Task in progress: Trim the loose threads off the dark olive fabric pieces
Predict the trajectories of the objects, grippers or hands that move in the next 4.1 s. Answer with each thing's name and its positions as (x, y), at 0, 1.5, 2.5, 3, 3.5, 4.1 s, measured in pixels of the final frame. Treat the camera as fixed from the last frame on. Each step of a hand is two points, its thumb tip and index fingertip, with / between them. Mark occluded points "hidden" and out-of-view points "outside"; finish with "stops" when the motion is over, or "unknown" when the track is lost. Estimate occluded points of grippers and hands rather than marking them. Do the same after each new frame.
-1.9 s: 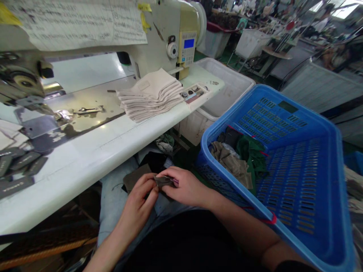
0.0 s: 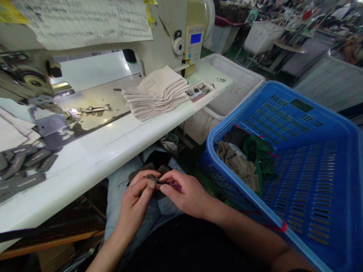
dark olive fabric piece: (159, 180) (157, 173) (163, 198) (160, 194) (160, 193) (159, 185)

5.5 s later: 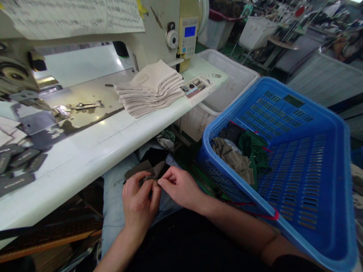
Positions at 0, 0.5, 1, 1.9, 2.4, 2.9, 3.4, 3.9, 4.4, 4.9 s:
dark olive fabric piece: (156, 172) (154, 184) (162, 198) (159, 189) (158, 189) (158, 189) (159, 188) (154, 179) (158, 178) (152, 175)
purple thread snips: (170, 180) (164, 182) (167, 175) (165, 171) (161, 178) (161, 178) (164, 178) (168, 176) (170, 167) (168, 179)
left hand: (156, 182)/(157, 186) (156, 183)/(160, 187) (153, 183)/(158, 194) (153, 180)/(155, 189) (155, 181)/(158, 191) (156, 181)/(159, 191) (157, 181)/(158, 192) (155, 185)/(160, 189) (152, 182)/(158, 193) (151, 181)/(154, 188)
right hand: (158, 182)/(161, 184) (159, 183)/(155, 182) (158, 178)/(159, 180) (157, 174)/(160, 169) (157, 178)/(162, 180) (157, 177)/(163, 179) (157, 179)/(163, 180) (157, 177)/(159, 180) (159, 173)/(163, 177) (156, 180)/(161, 183)

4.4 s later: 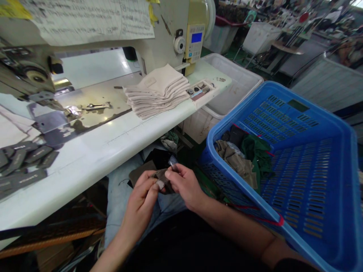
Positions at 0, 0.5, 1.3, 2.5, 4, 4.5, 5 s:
dark olive fabric piece: (163, 178) (157, 176) (161, 180) (155, 173) (158, 194) (155, 172) (155, 171)
purple thread snips: (174, 168) (172, 179) (176, 173) (174, 176) (171, 168) (164, 177) (164, 179)
left hand: (157, 182)/(163, 194) (156, 181)/(159, 189) (160, 183)/(162, 189) (155, 183)/(156, 185) (154, 181)/(157, 188) (154, 180)/(156, 184) (156, 182)/(158, 184)
right hand: (163, 174)/(168, 178) (161, 180)/(165, 183) (162, 176)/(166, 172) (163, 178)/(161, 171) (159, 170)/(164, 173) (159, 179)/(159, 181) (160, 178)/(162, 181)

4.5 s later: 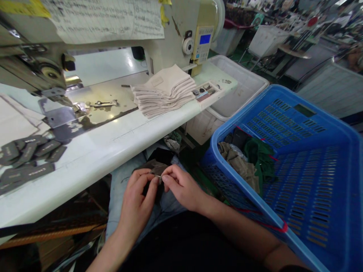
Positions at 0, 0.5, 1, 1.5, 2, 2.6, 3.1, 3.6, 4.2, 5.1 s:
dark olive fabric piece: (159, 171) (159, 170) (159, 170) (152, 176) (156, 172) (155, 170) (154, 170) (154, 170) (158, 172) (152, 167)
purple thread snips: (167, 177) (167, 178) (172, 177) (177, 173) (175, 169) (167, 178) (167, 176) (168, 176) (178, 175) (174, 176)
left hand: (157, 179)/(159, 183) (159, 181)/(161, 183) (161, 181)/(162, 183) (159, 182)/(162, 188) (160, 180)/(161, 188) (158, 177)/(160, 178) (159, 177)/(161, 180) (161, 179)/(162, 183) (162, 181)/(163, 183) (166, 182)/(162, 184)
right hand: (162, 178)/(162, 180) (163, 177)/(165, 180) (163, 179)/(167, 177) (164, 172)/(166, 175) (165, 171)/(166, 175) (163, 180)/(161, 175) (165, 176)/(163, 177) (164, 176)/(165, 178) (161, 180)/(167, 169) (162, 175)/(166, 177)

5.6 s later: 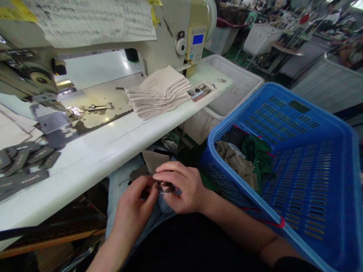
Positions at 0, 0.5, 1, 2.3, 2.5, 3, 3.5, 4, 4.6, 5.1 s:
dark olive fabric piece: (156, 163) (161, 168) (157, 169) (159, 165) (159, 165) (159, 165) (160, 165) (161, 165) (158, 164) (163, 165)
purple thread snips: (168, 187) (167, 183) (170, 172) (166, 179) (167, 179) (167, 180) (163, 181) (163, 181) (165, 181) (172, 179)
right hand: (165, 190)/(155, 183) (162, 183)/(155, 183) (157, 179)/(156, 176) (160, 178)/(163, 183) (161, 179)/(163, 184) (160, 179)/(164, 182) (160, 177)/(165, 183) (160, 177)/(164, 182) (160, 180)/(166, 183) (162, 180)/(158, 176)

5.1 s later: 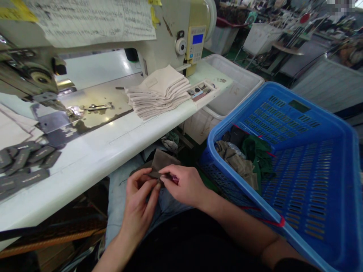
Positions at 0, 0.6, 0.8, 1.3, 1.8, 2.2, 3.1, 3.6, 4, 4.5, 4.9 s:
dark olive fabric piece: (163, 164) (160, 166) (157, 168) (157, 172) (155, 167) (154, 167) (167, 167) (170, 162) (258, 126) outside outside
purple thread snips: (171, 178) (174, 175) (173, 169) (172, 175) (167, 179) (166, 179) (165, 186) (189, 154) (285, 147) (187, 169) (188, 164)
small dark label with white tab: hidden (159, 181) (157, 181) (153, 181) (154, 182) (155, 183) (157, 185) (161, 181) (165, 178) (169, 174) (172, 171)
left hand: (157, 186)/(160, 185) (158, 182)/(161, 187) (153, 181)/(157, 192) (153, 181)/(157, 190) (154, 183)/(159, 190) (156, 185)/(161, 190) (157, 185)/(158, 196) unknown
right hand: (162, 179)/(158, 175) (165, 174)/(164, 176) (163, 171)/(164, 175) (161, 177)/(164, 175) (159, 178)/(162, 182) (157, 178)/(162, 181) (158, 188)/(159, 185) (184, 153)/(186, 158) (273, 137)/(272, 137) (173, 175)/(172, 163) (174, 166)/(180, 172)

